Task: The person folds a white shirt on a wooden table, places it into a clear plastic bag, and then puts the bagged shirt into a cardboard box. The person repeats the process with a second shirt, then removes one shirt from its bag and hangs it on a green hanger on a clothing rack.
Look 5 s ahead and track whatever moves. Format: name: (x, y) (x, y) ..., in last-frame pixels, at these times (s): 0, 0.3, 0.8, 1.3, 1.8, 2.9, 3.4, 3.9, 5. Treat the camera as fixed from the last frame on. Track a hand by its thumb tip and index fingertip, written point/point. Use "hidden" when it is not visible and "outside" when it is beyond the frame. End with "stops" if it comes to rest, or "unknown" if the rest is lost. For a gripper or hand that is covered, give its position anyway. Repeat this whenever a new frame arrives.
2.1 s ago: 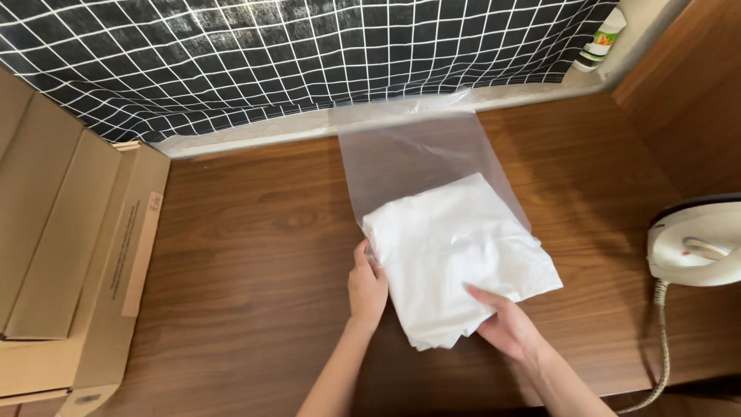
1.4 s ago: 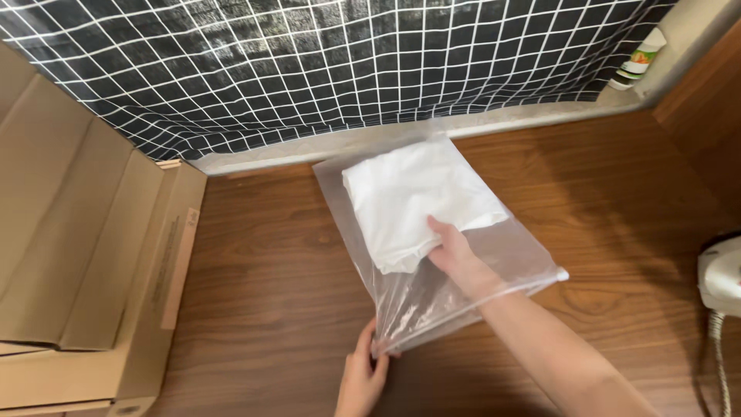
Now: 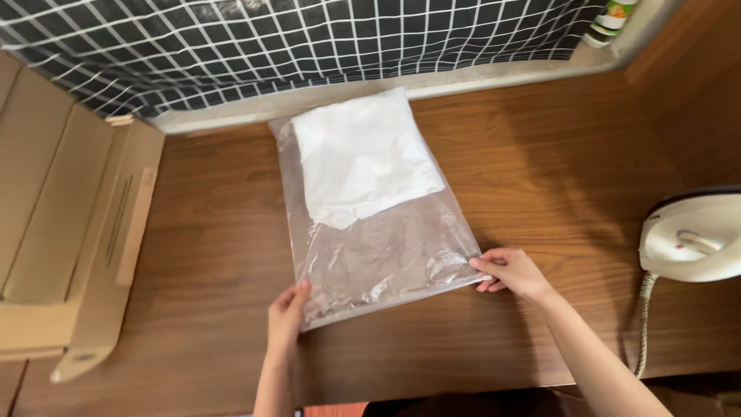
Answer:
folded white shirt: (364, 156) (367, 160) (378, 170) (378, 170) (378, 170) (378, 170) (381, 200) (394, 234) (389, 211)
clear plastic zip bag: (373, 208) (376, 211) (382, 214) (388, 219) (397, 221) (389, 228) (376, 214) (388, 237) (383, 212)
left hand: (301, 286)/(307, 291) (291, 305)/(289, 306) (485, 290)/(484, 295) (470, 287)/(476, 291) (359, 325)/(360, 331) (327, 291)/(319, 254) (315, 287)/(326, 294) (320, 265)/(317, 304) (387, 218)/(389, 191)
right hand: (467, 264)/(470, 272) (470, 271)/(475, 280) (470, 277)/(479, 289) (473, 278)/(483, 288) (494, 269)/(506, 281) (459, 242)/(447, 215) (474, 242)/(474, 249) (469, 237)/(489, 266) (390, 207)/(387, 189)

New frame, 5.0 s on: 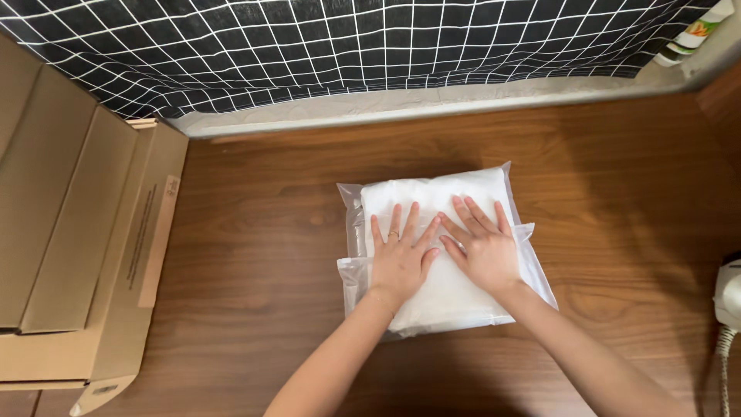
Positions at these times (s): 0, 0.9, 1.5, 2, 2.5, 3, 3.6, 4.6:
folded white shirt: (442, 249) (442, 243) (447, 257) (467, 262) (565, 268) (560, 275) stops
clear plastic zip bag: (442, 255) (444, 245) (447, 262) (467, 268) (563, 274) (556, 286) stops
left hand: (435, 253)/(438, 221) (437, 253)/(438, 220) (362, 284)/(330, 254) (381, 283)/(372, 272) (458, 277)/(444, 266) (441, 328)/(431, 317) outside outside
right hand: (438, 239)/(436, 219) (447, 235)/(439, 219) (511, 256)/(546, 217) (536, 286)/(568, 316) (662, 355)/(655, 349) outside/(628, 388) outside outside

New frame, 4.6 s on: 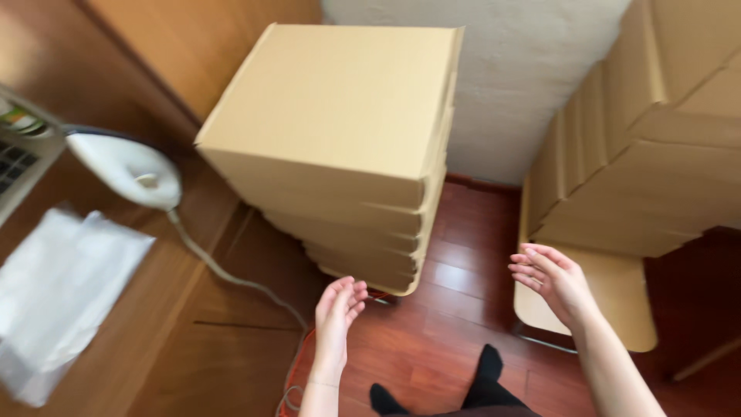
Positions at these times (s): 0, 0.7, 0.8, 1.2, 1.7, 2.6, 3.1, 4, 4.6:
brown cardboard mailer box: hidden (428, 126) (428, 126) (428, 126) (428, 126) (416, 126) (470, 86) (540, 64) (711, 268)
left hand: (346, 291)/(350, 283) (467, 208)/(467, 206) (466, 195)/(467, 194) (462, 180)/(464, 181) (452, 176)/(452, 181) (447, 210)/(439, 222) (470, 169)/(481, 188) (498, 189)/(515, 201) (488, 293)/(503, 297)
right hand: (527, 258)/(520, 252) (549, 186)/(539, 190) (533, 174)/(526, 180) (484, 167)/(479, 171) (442, 167)/(441, 176) (446, 171)/(452, 178) (490, 135)/(495, 143) (542, 114)/(581, 78) outside

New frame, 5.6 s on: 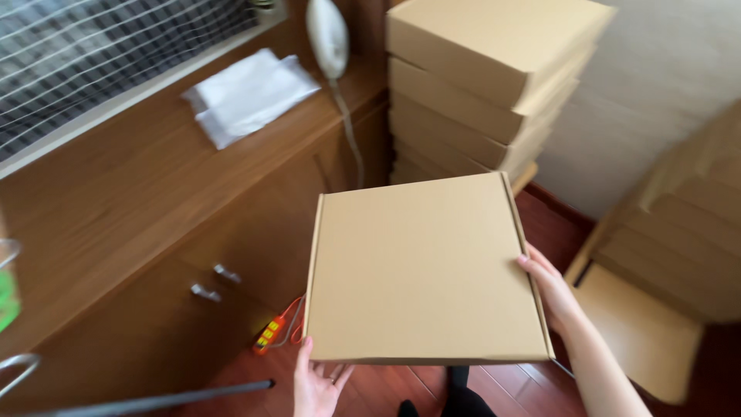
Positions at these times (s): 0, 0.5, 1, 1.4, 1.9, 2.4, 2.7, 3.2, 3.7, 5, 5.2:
folded white shirt: (249, 93) (249, 93) (249, 93) (249, 93) (249, 93) (249, 93) (249, 93) (249, 93) (249, 93) (265, 85) (274, 91)
clear plastic zip bag: (249, 97) (249, 97) (249, 97) (249, 97) (249, 97) (249, 97) (249, 97) (249, 97) (249, 97) (267, 89) (275, 95)
brown cardboard mailer box: (421, 271) (271, 247) (187, 206) (150, 191) (128, 161) (124, 149) (128, 149) (123, 136) (95, 124) (109, 135) (109, 135)
left hand: (307, 340)/(318, 336) (197, 371)/(207, 363) (156, 320)/(170, 323) (132, 287)/(137, 299) (89, 244)/(96, 256) (101, 221)/(99, 232) (87, 216)/(118, 243) (10, 177)/(51, 190) outside (227, 95)/(220, 92) (250, 109)/(222, 110)
right hand: (517, 264)/(510, 246) (366, 231)/(361, 219) (271, 171)/(270, 164) (236, 156)/(238, 148) (202, 129)/(221, 142) (207, 117)/(217, 130) (206, 114)/(210, 132) (217, 128)/(229, 153) (213, 123)/(221, 134) (301, 88)/(313, 68) (305, 87)/(322, 68)

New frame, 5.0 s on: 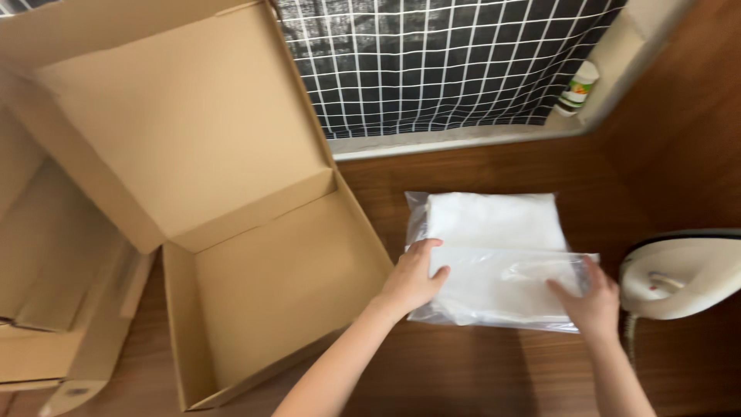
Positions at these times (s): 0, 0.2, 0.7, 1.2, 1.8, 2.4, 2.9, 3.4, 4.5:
folded white shirt: (498, 257) (500, 256) (516, 248) (448, 213) (281, 258) (281, 268) (281, 268) (281, 268) hidden
clear plastic zip bag: (498, 264) (498, 262) (517, 254) (448, 218) (282, 265) (285, 274) (285, 274) (285, 274) hidden
brown cardboard mailer box: (266, 266) (266, 266) (266, 266) (266, 266) (266, 266) (266, 266) (270, 235) (309, 254) (303, 289)
left hand: (442, 269)/(433, 244) (455, 272)/(416, 239) (475, 240)/(466, 236) (398, 237)/(392, 224) (240, 281)/(228, 277) (188, 248)/(169, 235) (156, 251)/(155, 236) (169, 334)/(182, 330) (191, 397)/outside
right hand: (546, 283)/(583, 258) (551, 281)/(595, 259) (571, 257)/(571, 265) (515, 225)/(500, 219) (334, 254)/(343, 227) (323, 178)/(325, 159) (334, 157)/(338, 156) (393, 212)/(393, 213) (399, 270)/(419, 307)

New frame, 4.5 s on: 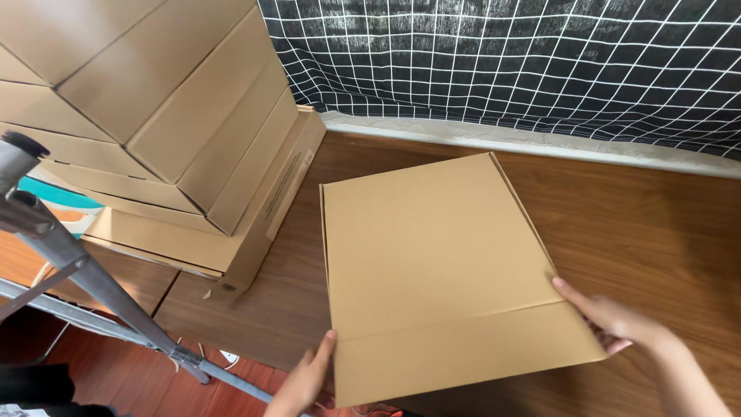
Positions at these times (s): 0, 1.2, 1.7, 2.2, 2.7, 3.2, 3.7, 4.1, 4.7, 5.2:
brown cardboard mailer box: (438, 266) (475, 218) (470, 203) (474, 208) (474, 222) (529, 319) (538, 339) (520, 339) (538, 395) outside
left hand: (330, 331)/(328, 360) (293, 262)/(281, 241) (318, 215)/(303, 177) (284, 196)/(303, 169) (313, 223)/(303, 185) (357, 258)/(364, 235) (415, 274)/(417, 260) (401, 282)/(402, 264) unknown
right hand: (554, 280)/(558, 325) (722, 169)/(651, 179) (716, 121)/(649, 125) (717, 122)/(677, 120) (658, 180)/(644, 151) (715, 255)/(647, 258) (673, 359)/(651, 339) (665, 378)/(650, 371) outside outside

